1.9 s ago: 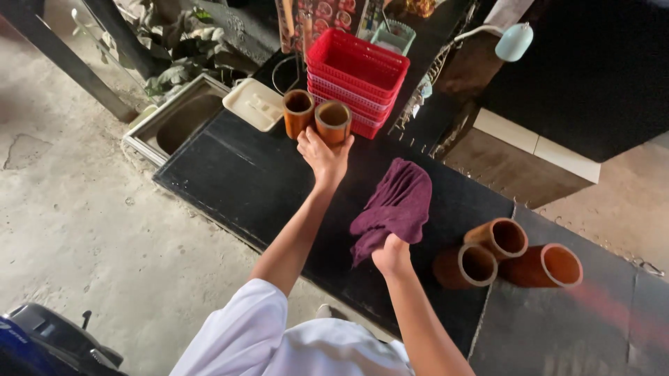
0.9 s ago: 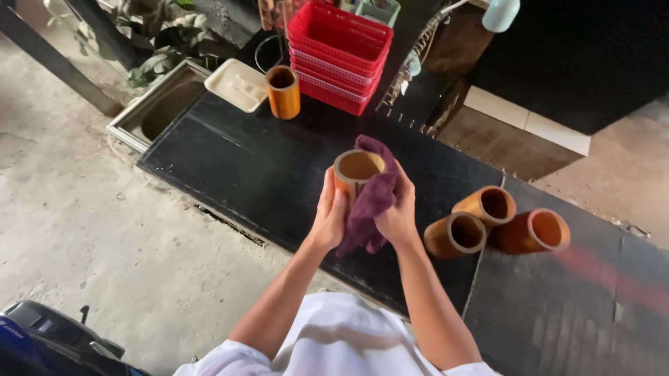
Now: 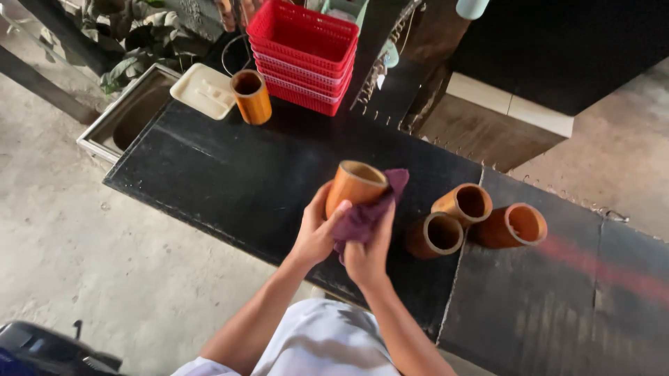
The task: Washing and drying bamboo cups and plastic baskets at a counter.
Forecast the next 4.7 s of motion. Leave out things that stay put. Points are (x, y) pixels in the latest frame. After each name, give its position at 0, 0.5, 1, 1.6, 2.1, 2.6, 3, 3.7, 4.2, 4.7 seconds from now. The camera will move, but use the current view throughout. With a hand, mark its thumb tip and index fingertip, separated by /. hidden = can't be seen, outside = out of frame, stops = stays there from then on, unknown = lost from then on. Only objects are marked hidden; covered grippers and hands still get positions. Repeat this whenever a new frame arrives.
purple cloth: (371, 212) (392, 232) (351, 197) (322, 196) (302, 213) (336, 215) (388, 252) (348, 206) (299, 154) (302, 159)
orange bamboo cup with white lettering: (355, 189) (361, 212) (355, 184) (309, 177) (292, 195) (315, 167) (395, 186) (430, 195) stops
yellow-orange bamboo cup: (251, 96) (251, 96) (251, 96) (251, 96) (251, 96) (251, 96) (251, 96) (251, 96) (271, 94) (270, 138)
left hand: (347, 203)/(343, 181) (345, 219)/(360, 192) (325, 185)/(335, 178) (292, 205)/(307, 154) (286, 218)/(291, 164) (313, 194)/(306, 143) (387, 211)/(391, 167) (321, 165)/(308, 124) (284, 118)/(251, 73) (280, 165)/(266, 117)
right hand: (356, 215)/(374, 190) (372, 237)/(394, 200) (334, 194)/(377, 168) (308, 194)/(342, 165) (324, 188)/(321, 174) (358, 218)/(370, 205) (399, 274)/(425, 250) (355, 205)/(389, 177) (304, 154)/(333, 127) (281, 161)/(334, 133)

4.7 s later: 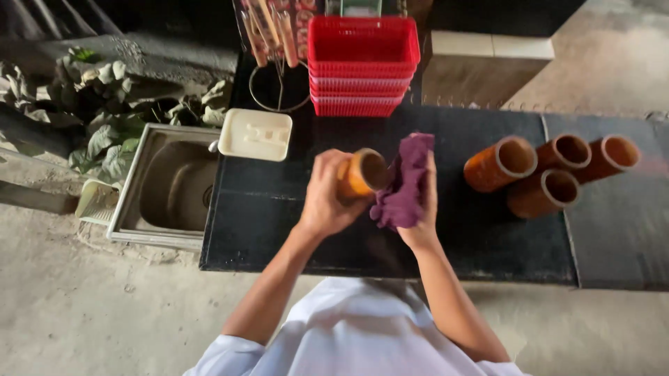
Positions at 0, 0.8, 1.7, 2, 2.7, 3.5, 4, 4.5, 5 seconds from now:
purple cloth: (405, 184) (401, 215) (398, 214) (400, 209) (370, 216) (343, 210) (389, 225) (510, 257) (491, 245)
orange bamboo cup with white lettering: (500, 165) (500, 165) (500, 165) (500, 165) (500, 165) (500, 165) (500, 165) (500, 165) (465, 176)
yellow-orange bamboo cup: (361, 174) (373, 195) (351, 192) (347, 190) (342, 181) (262, 206) (243, 218) stops
left hand: (371, 196)/(349, 155) (384, 223)/(363, 174) (361, 186)/(337, 157) (340, 178)/(337, 150) (335, 157)/(333, 143) (282, 216)/(246, 185) (290, 221)/(240, 206) (484, 211)/(468, 157) (475, 197)/(453, 155)
right hand: (388, 195)/(423, 147) (380, 202)/(386, 174) (405, 199)/(391, 174) (420, 196)/(378, 174) (372, 187)/(359, 167) (341, 197)/(331, 180) (403, 210)/(390, 199) (517, 238)/(514, 224) (495, 228)/(486, 214)

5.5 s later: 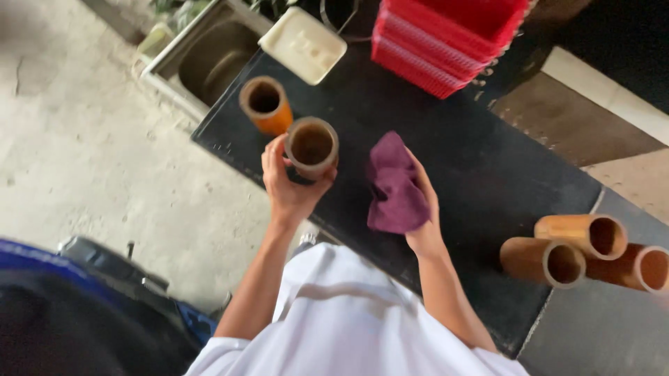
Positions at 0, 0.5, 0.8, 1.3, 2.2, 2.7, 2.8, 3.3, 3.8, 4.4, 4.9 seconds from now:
purple cloth: (395, 186) (408, 202) (499, 256) (602, 335) (424, 225) (505, 260) (554, 282) (663, 327) (594, 277) (459, 199) (468, 199)
orange bamboo cup with white lettering: (310, 149) (306, 164) stops
dark brown bamboo cup: (542, 261) (542, 261) (542, 261) (585, 254) (368, 195) (382, 182) stops
tan bamboo cup: (580, 234) (580, 234) (580, 234) (580, 234) (580, 234) (580, 234) (580, 234) (633, 231) (502, 214) (419, 210) (429, 206)
reddish-brown bamboo cup: (632, 267) (632, 267) (632, 267) (632, 267) (632, 267) (632, 267) (632, 267) (632, 267) (576, 224) (434, 158) (434, 155)
left hand: (331, 167)/(290, 133) (338, 189)/(276, 168) (460, 217)/(464, 179) (583, 283)/(601, 226) (386, 212)/(351, 176) (480, 252)/(475, 207) (529, 260)/(540, 210) (638, 267)/(644, 209) (518, 238)/(511, 188) (423, 233)/(398, 189) (427, 237)/(399, 190)
right hand: (401, 185)/(401, 148) (417, 197)/(415, 165) (513, 247)/(510, 222) (644, 343)/(645, 327) (414, 216)/(410, 199) (516, 244)/(516, 230) (569, 268)/(573, 256) outside (593, 269)/(618, 253) (461, 197)/(459, 173) (464, 190)/(477, 139)

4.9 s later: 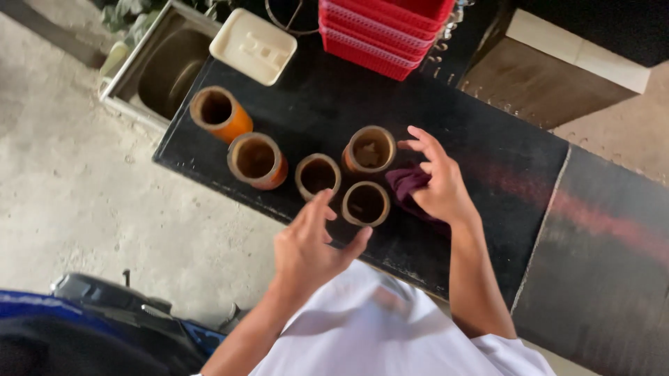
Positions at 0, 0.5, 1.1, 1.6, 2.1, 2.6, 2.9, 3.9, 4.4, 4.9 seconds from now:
purple cloth: (409, 187) (439, 95) (430, 76) (465, 103) (589, 224) (585, 282) (630, 296) (660, 293) outside outside
stack of red and pink plastic baskets: (382, 37) (402, 9) (398, 12) (439, 32) (555, 142) (544, 209) (537, 194) stops
red plastic basket: (392, 10) outside outside (452, 5) (572, 130) (557, 204) (580, 212) outside outside outside
left hand: (365, 229)/(331, 186) outside outside outside (494, 136)/(487, 115) (490, 203)/(477, 181) (511, 206)/(483, 160) (550, 246)/(498, 186) outside outside
right hand: (405, 179)/(410, 127) (479, 65)/(454, 56) (461, 25)/(433, 15) (514, 67)/(483, 54) (635, 208)/(602, 190) (620, 263)/(606, 238) outside outside outside outside

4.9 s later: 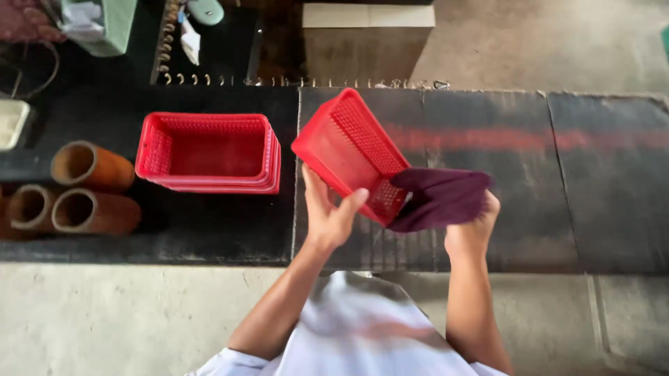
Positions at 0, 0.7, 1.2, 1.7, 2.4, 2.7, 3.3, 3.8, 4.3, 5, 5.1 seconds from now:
purple cloth: (439, 197) (439, 169) (416, 199) (358, 202) (356, 152) (356, 179) (400, 167) (422, 188) (432, 176) (448, 176) (450, 182)
red plastic basket: (353, 157) (403, 182) (358, 176) (319, 186) (325, 196) (348, 210) (350, 183) (379, 165) (399, 147) (391, 151) (392, 154)
left hand: (364, 195)/(324, 151) (405, 211)/(377, 157) (349, 191)/(348, 175) (317, 203)/(300, 173) (312, 197)/(308, 173) (332, 202)/(329, 178) (324, 169)/(324, 147) (375, 149)/(357, 124) (410, 162)/(424, 151) (376, 145)/(398, 137) (375, 145)/(398, 136)
right hand: (454, 187)/(448, 182) (409, 217)/(397, 158) (412, 248)/(394, 235) (358, 249)/(332, 216) (327, 195)/(321, 167) (373, 193)/(373, 161) (380, 197)/(377, 170) (411, 199)/(415, 183) (410, 201)/(411, 168) (448, 175)/(444, 153) (453, 175)/(442, 151)

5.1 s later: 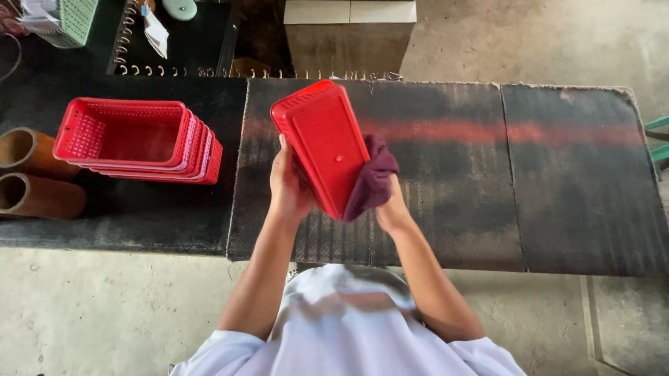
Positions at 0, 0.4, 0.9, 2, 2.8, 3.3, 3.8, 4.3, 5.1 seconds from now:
purple cloth: (372, 178) (368, 189) (314, 229) (414, 207) (339, 187) (134, 176) (126, 170) (200, 213) (273, 173)
red plastic basket: (323, 148) (313, 160) (323, 185) (378, 158) (366, 149) stops
red plastic basket: (123, 133) (123, 133) (123, 133) (123, 133) (123, 133) (123, 133) (116, 111) (218, 121) (298, 177)
left hand: (280, 137)/(310, 128) (290, 171)/(305, 154) (287, 201)/(317, 181) (343, 134)/(349, 131) (215, 196)/(202, 182) (129, 199)/(68, 180) (131, 195)/(60, 173) (166, 164)/(124, 117) (240, 180)/(259, 149)
right hand: (371, 170)/(368, 145) (348, 194)/(359, 177) (307, 253)/(299, 207) (407, 201)/(409, 181) (331, 191)/(339, 156) (137, 191)/(122, 171) (119, 180)/(104, 159) (175, 213)/(199, 191) (248, 198)/(249, 164)

